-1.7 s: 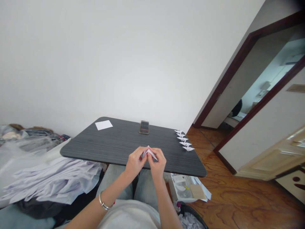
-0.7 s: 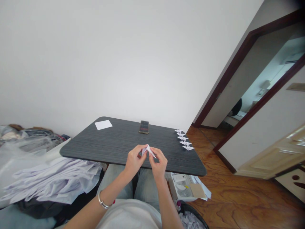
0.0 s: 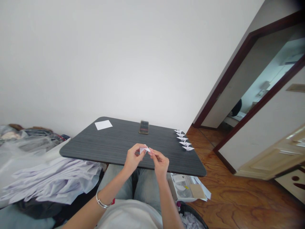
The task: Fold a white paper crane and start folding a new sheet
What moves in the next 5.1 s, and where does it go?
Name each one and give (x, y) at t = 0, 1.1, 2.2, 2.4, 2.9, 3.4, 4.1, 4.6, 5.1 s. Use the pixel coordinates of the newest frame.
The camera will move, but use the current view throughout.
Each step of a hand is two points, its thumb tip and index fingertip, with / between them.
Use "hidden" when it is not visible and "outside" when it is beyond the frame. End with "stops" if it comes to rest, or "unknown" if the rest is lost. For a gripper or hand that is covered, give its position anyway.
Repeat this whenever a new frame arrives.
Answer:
left hand: (146, 151)/(148, 148) (145, 150)/(148, 150) (143, 148)/(144, 147) (142, 146)/(143, 146) (142, 148)/(143, 148) (142, 148)/(146, 149) (145, 153)/(144, 154) (144, 151)/(142, 153) (144, 151)/(141, 152)
right hand: (151, 154)/(150, 151) (146, 155)/(145, 153) (146, 152)/(145, 157) (148, 151)/(148, 148) (144, 156)/(145, 148) (147, 153)/(146, 151) stops

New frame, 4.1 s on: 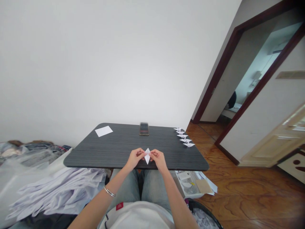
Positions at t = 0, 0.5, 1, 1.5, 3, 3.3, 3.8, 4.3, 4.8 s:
left hand: (147, 154)/(146, 155) (146, 152)/(144, 155) (146, 152)/(143, 154) (146, 153)/(144, 154) (146, 152)/(144, 153) (146, 153)/(144, 155) (143, 151)/(143, 151) (145, 154)/(144, 152) (146, 153)/(145, 147)

